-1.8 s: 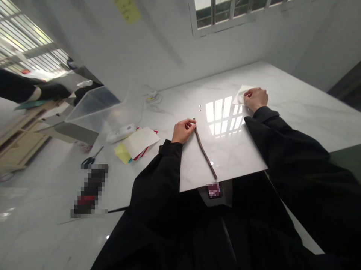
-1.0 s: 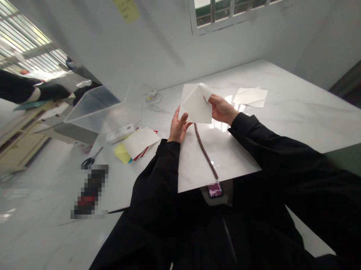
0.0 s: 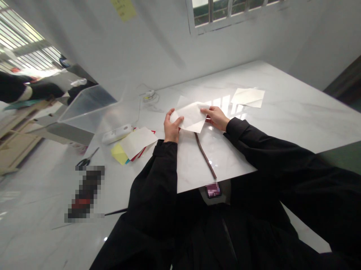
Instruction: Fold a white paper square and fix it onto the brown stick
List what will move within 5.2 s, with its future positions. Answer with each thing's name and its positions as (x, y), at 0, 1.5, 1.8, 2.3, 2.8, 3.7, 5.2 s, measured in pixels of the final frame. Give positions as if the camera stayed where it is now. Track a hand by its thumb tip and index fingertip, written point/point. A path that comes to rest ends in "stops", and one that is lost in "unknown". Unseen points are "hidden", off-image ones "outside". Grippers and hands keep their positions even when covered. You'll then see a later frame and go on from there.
right hand: (199, 110)/(201, 111) (202, 108)/(201, 110) (200, 109)/(200, 111) (203, 97)/(196, 103) (202, 99)/(197, 107) (199, 110)/(200, 110) (197, 112)/(201, 113)

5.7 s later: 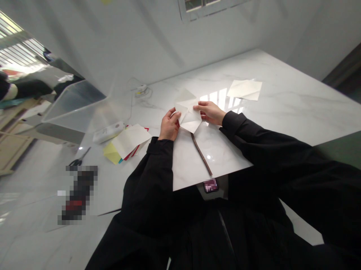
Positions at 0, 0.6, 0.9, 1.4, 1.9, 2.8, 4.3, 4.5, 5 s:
white paper square: (188, 112) (189, 111) (189, 111) (189, 111) (189, 112) (187, 116) (188, 120) stops
left hand: (182, 111)/(179, 107) (182, 111)/(179, 107) (182, 111)/(179, 107) (182, 111)/(179, 107) (183, 112)/(180, 108) (184, 115)/(182, 110) (187, 116)/(185, 112) stops
right hand: (191, 108)/(194, 108) (191, 108)/(194, 108) (191, 108)/(195, 108) (190, 108)/(194, 108) (190, 109)/(194, 109) (187, 111)/(193, 117) (187, 116)/(190, 118) stops

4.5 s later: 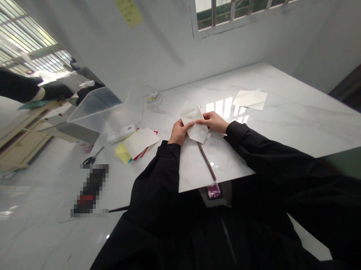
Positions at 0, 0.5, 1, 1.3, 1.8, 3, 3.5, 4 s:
left hand: (195, 123)/(193, 119) (196, 123)/(193, 119) (196, 124)/(194, 119) (196, 124)/(195, 119) (184, 115)/(191, 114) (193, 121)/(193, 119) stops

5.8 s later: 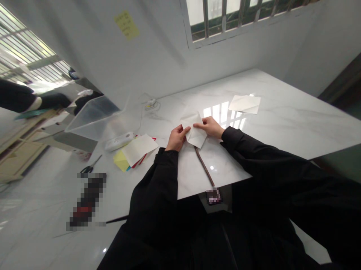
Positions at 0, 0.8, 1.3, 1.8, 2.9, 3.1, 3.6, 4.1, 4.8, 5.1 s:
left hand: (192, 128)/(191, 125) (188, 125)/(187, 129) (188, 126)/(183, 126) (186, 127)/(182, 126) (185, 124)/(182, 128) (189, 127)/(185, 124) (193, 130)/(191, 126) (192, 129)/(189, 125) (193, 129)/(192, 124) (194, 130)/(193, 124)
right hand: (193, 125)/(196, 129) (195, 125)/(196, 127) (194, 129)/(195, 130) stops

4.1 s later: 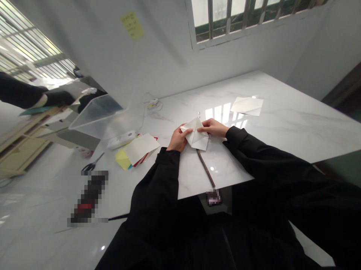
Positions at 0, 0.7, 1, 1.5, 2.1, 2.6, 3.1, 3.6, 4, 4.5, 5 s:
white paper square: (196, 134) (195, 133) (195, 133) (197, 136) (197, 137) (197, 137) (198, 132) (198, 133) (198, 132) (202, 123) (201, 125)
left hand: (194, 129)/(191, 125) (195, 129)/(194, 124) (195, 130)/(195, 124) (196, 131)/(194, 126) (196, 132)/(194, 127) (196, 131)/(194, 127) (192, 126)/(191, 125) (188, 124)/(186, 127) (185, 121)/(183, 129) (193, 130)/(186, 118) (194, 131)/(193, 127)
right hand: (197, 132)/(197, 133) (196, 131)/(198, 132) (196, 131)/(197, 132) (195, 123)/(199, 129) (197, 121)/(200, 126) (195, 128)/(199, 132) (195, 128)/(196, 128) (195, 129)/(197, 131) (196, 129)/(197, 130) (201, 118)/(201, 120) (200, 119)/(200, 121)

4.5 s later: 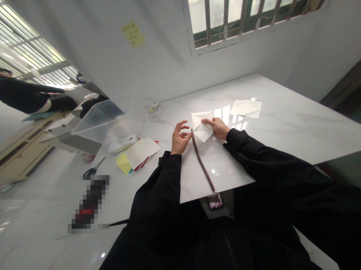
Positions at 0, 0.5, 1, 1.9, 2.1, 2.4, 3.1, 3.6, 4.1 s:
white paper square: (202, 126) (201, 128) (199, 126) (195, 132) (194, 132) (193, 132) (194, 134) stops
left hand: (194, 134)/(187, 122) (195, 135)/(193, 130) (197, 134)/(194, 135) (196, 133)/(192, 126) (195, 132)/(194, 130) stops
right hand: (201, 121)/(202, 123) (200, 123)/(200, 124) (198, 124)/(199, 126) (195, 132)/(193, 132) (194, 130)/(197, 136) (194, 134)/(194, 135) (194, 136)/(194, 137) stops

